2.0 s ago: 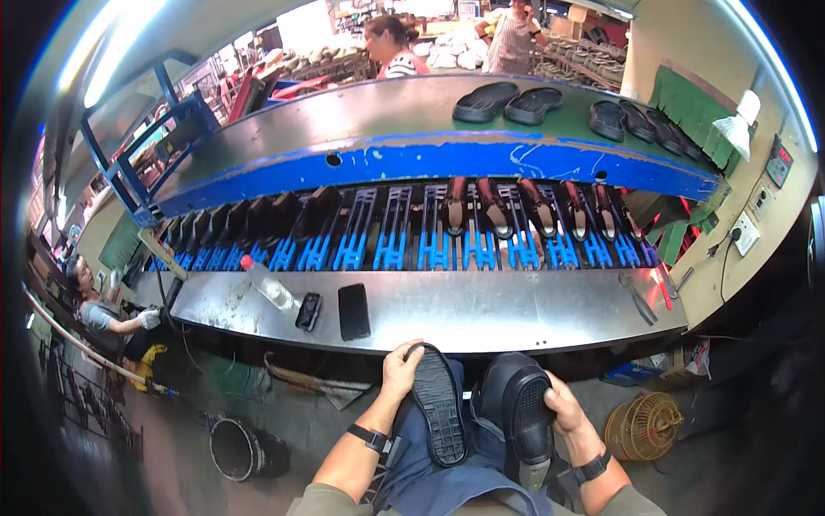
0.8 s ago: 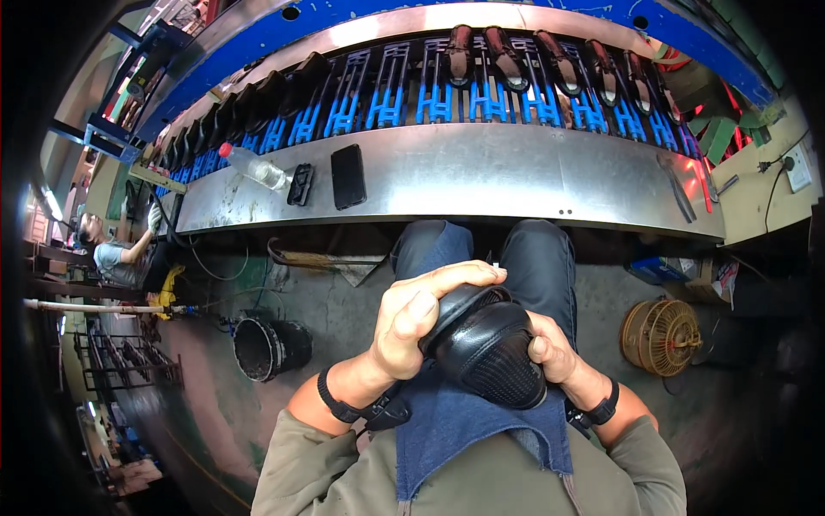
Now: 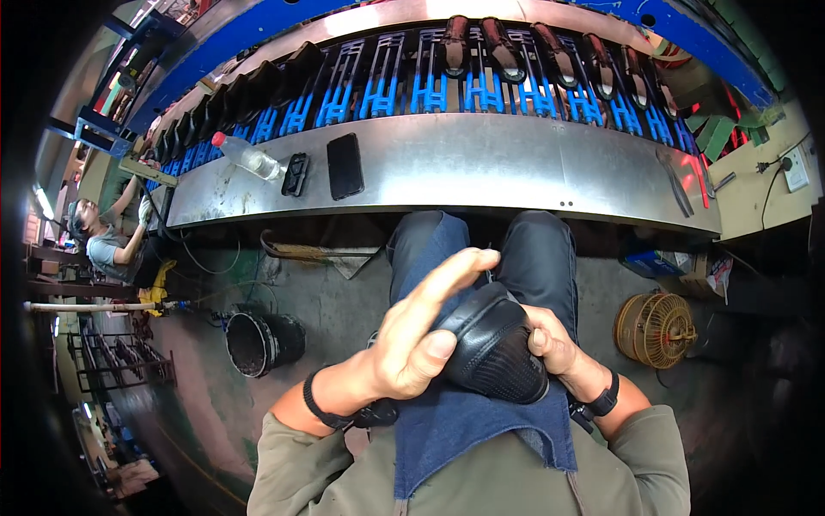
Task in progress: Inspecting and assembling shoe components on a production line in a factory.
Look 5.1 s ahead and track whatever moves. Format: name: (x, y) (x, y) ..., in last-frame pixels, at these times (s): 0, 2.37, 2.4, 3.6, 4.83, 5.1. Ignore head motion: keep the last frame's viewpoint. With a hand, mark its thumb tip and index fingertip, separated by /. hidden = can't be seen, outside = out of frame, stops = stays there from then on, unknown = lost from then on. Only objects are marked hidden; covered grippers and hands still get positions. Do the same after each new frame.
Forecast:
black shoe upper on last: (496, 351) (456, 325) (458, 320) (503, 249) (507, 217) (524, 230)
black rubber sole: (467, 313) (494, 284) (497, 280) (515, 302) (509, 241) (527, 249)
left hand: (448, 331)/(475, 258) (446, 289)/(432, 201) (458, 294)/(425, 197) (449, 233)/(474, 226) (501, 232)/(498, 212) (507, 249)/(509, 227)
right hand: (530, 336)/(483, 316) (479, 301)/(478, 209) (485, 300)/(483, 212) (504, 237)/(498, 217) (513, 237)/(525, 209) (534, 230)/(512, 214)

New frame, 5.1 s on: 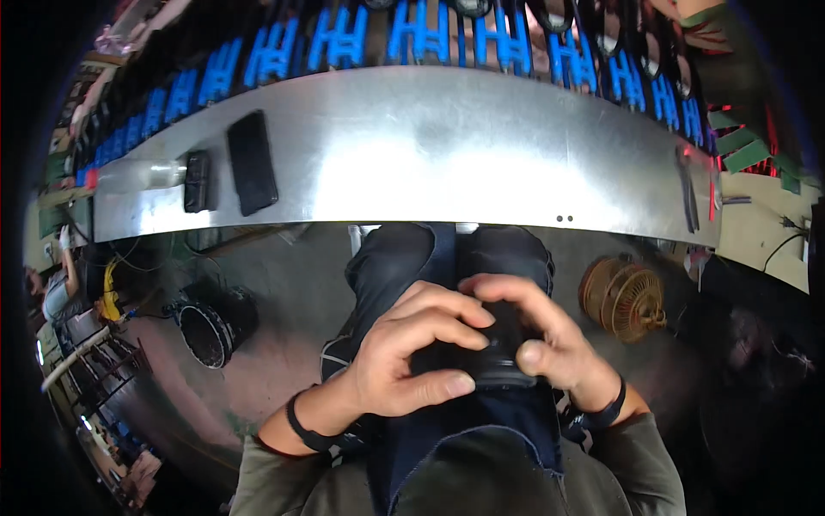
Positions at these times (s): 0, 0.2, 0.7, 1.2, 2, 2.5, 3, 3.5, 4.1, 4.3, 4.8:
black shoe upper on last: (496, 338) (475, 414) (440, 407) (539, 408) (278, 67) (238, 67) (131, 85) stops
black rubber sole: (496, 378) (471, 479) (434, 408) (519, 464) hidden hidden (199, 78) (199, 78) hidden hidden hidden
black shoe upper on last: outside outside outside outside (470, 68) (522, 163) (610, 323) (518, 494) (525, 428) outside outside
black rubber sole: hidden hidden hidden hidden hidden hidden (400, 40) (387, 300) (378, 394) (376, 420) (420, 477)
left hand: (468, 374)/(474, 332) (465, 382)/(498, 297) (453, 361)/(410, 277) (472, 391)/(473, 334) (277, 46)/(261, 28) unknown
right hand: (512, 353)/(479, 294) (522, 370)/(482, 328) (457, 354)/(488, 292) (621, 385)/(608, 350) (358, 29)/(377, 6) (549, 230)/(571, 184) (600, 256)/(644, 210) (574, 382)/(539, 336) (586, 330)/(500, 345) (528, 445)/(449, 409) (515, 473)/(449, 419)

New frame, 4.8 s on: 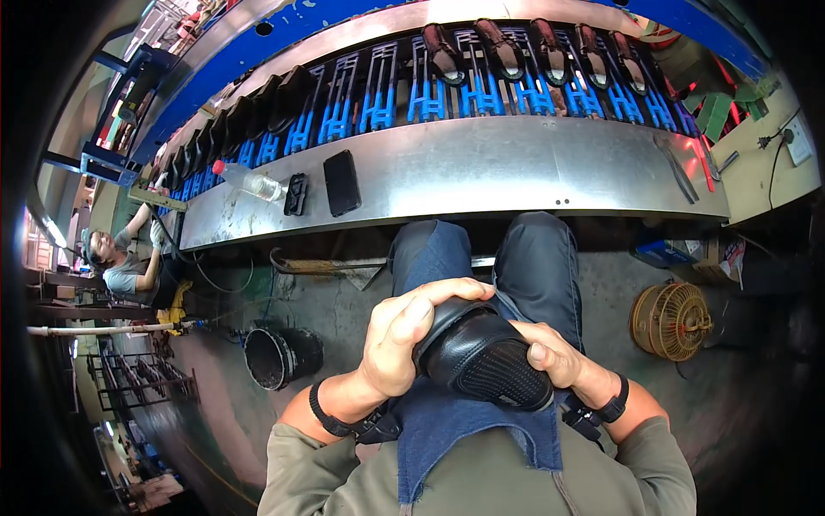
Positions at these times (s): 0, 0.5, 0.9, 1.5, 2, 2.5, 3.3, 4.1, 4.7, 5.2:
black shoe upper on last: (490, 361) (491, 365) (503, 366) (534, 348) (614, 329) (601, 332) (654, 341) (434, 331) (472, 320) (402, 330)
black rubber sole: (445, 325) (453, 333) (464, 342) (465, 318) (515, 285) (503, 284) (544, 301) (435, 263) (494, 304) (502, 274)
left hand: (417, 311)/(477, 293) (422, 327)/(476, 305) (453, 380)/(466, 312) (493, 357)/(465, 285) (526, 340)/(525, 250) (508, 308)/(526, 241) (555, 365)/(551, 270) (376, 287)/(428, 255) (446, 280)/(412, 209) (441, 222)/(451, 221)
right hand: (535, 351)/(482, 335) (526, 354)/(486, 347) (526, 362)/(493, 352) (541, 335)/(497, 337) (575, 295)/(519, 284) (569, 300)/(515, 294) unknown

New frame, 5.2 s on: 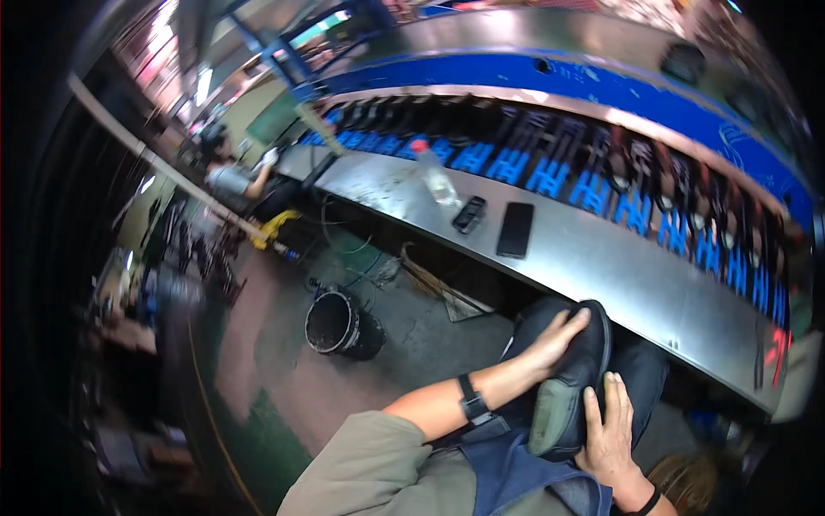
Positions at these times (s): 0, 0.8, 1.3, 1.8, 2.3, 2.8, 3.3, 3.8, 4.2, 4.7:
black shoe upper on last: (567, 381) (608, 329) (619, 311) (630, 297) (640, 329) (600, 374) (647, 360) (553, 177) (503, 123) (503, 123)
black rubber sole: (601, 374) (580, 383) (599, 370) (615, 327) (610, 371) (612, 319) (627, 394) (548, 195) (548, 147) hidden
black shoe upper on last: (619, 157) (619, 157) (619, 157) (619, 157) (619, 157) (619, 157) (619, 157) (609, 184) (638, 215) (683, 313)
left hand: (584, 309)/(585, 312) (571, 371)/(564, 368) (572, 391)/(586, 370) (600, 336)/(605, 321) (605, 356)/(615, 329) (592, 352)/(594, 317) (594, 414)/(619, 368) (558, 162)/(538, 148) (602, 188)/(614, 163) (687, 112)/(671, 95)
right hand: (581, 441)/(582, 400) (582, 382)/(582, 375) (596, 398)/(612, 376) (609, 346)/(633, 328) (615, 372)/(611, 346) (599, 352)/(622, 316) (682, 366)/(656, 369) (606, 176)/(618, 168) (670, 261)/(656, 259) (670, 361)/(690, 345)

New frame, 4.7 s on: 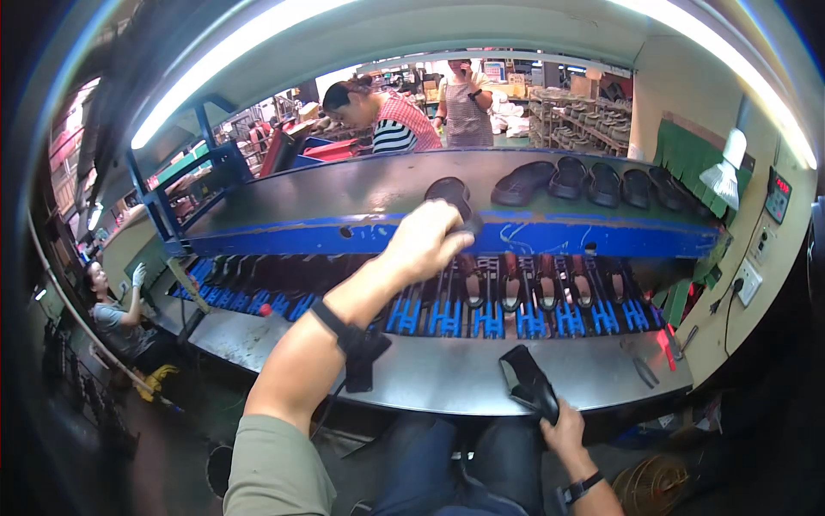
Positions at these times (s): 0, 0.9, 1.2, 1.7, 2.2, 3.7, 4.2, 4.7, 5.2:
black shoe upper on last: (530, 383) (493, 469) (483, 456) (465, 494) (468, 485) (520, 471) (514, 475) (518, 470) (407, 466)
black rubber sole: (450, 203) (408, 462) (404, 469) (434, 467) (437, 474) (488, 459) (485, 465) (490, 468) (419, 431)
left hand: (469, 242)/(454, 234) (387, 424)/(411, 411) (354, 419)/(402, 424) (422, 447)/(458, 455) (428, 458)/(459, 456) (486, 495)/(492, 436) (469, 482)/(489, 441) (489, 497)/(489, 437) (377, 442)/(416, 430)
right hand: (545, 420)/(558, 400) (542, 468)/(490, 472) (536, 447)/(480, 460) (492, 493)/(475, 508) (488, 491)/(470, 503) (533, 465)/(488, 466) (528, 470)/(491, 466) (531, 462)/(492, 458) (442, 489)/(448, 449)

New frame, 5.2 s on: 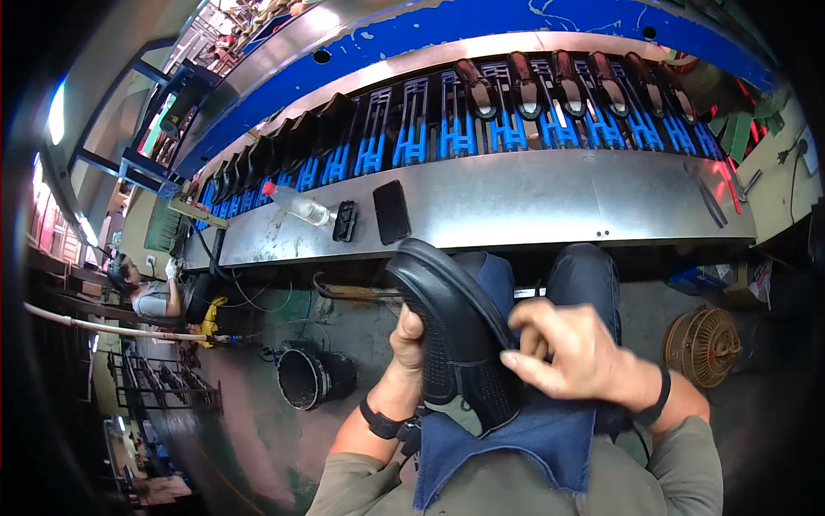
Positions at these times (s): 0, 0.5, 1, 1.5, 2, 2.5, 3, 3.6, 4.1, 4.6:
black shoe upper on last: (454, 348) (474, 356) (474, 354) (480, 343) (519, 279) (526, 289) (529, 255) (536, 248) (524, 289) (521, 316)
black rubber sole: (464, 286) (486, 293) (481, 307) (503, 309) (519, 351) (529, 346) (537, 291) (537, 269) (527, 394) (513, 276)
left hand: (409, 316)/(461, 282) (492, 322)/(451, 244) (479, 323)/(452, 253) (450, 289)/(479, 264) (471, 288)/(484, 280) (527, 389)/(531, 384) (524, 311)/(524, 284) (524, 272)/(523, 255) (440, 259)/(452, 200) (522, 316)/(484, 254)
right hand: (506, 366)/(507, 307) (513, 327)/(494, 273) (507, 334)/(484, 292) (541, 391)/(518, 358) (522, 311)/(519, 264) (552, 386)/(550, 375) (545, 304)/(548, 278) (547, 265)/(554, 239) (586, 254)/(569, 199) (517, 309)/(520, 241)

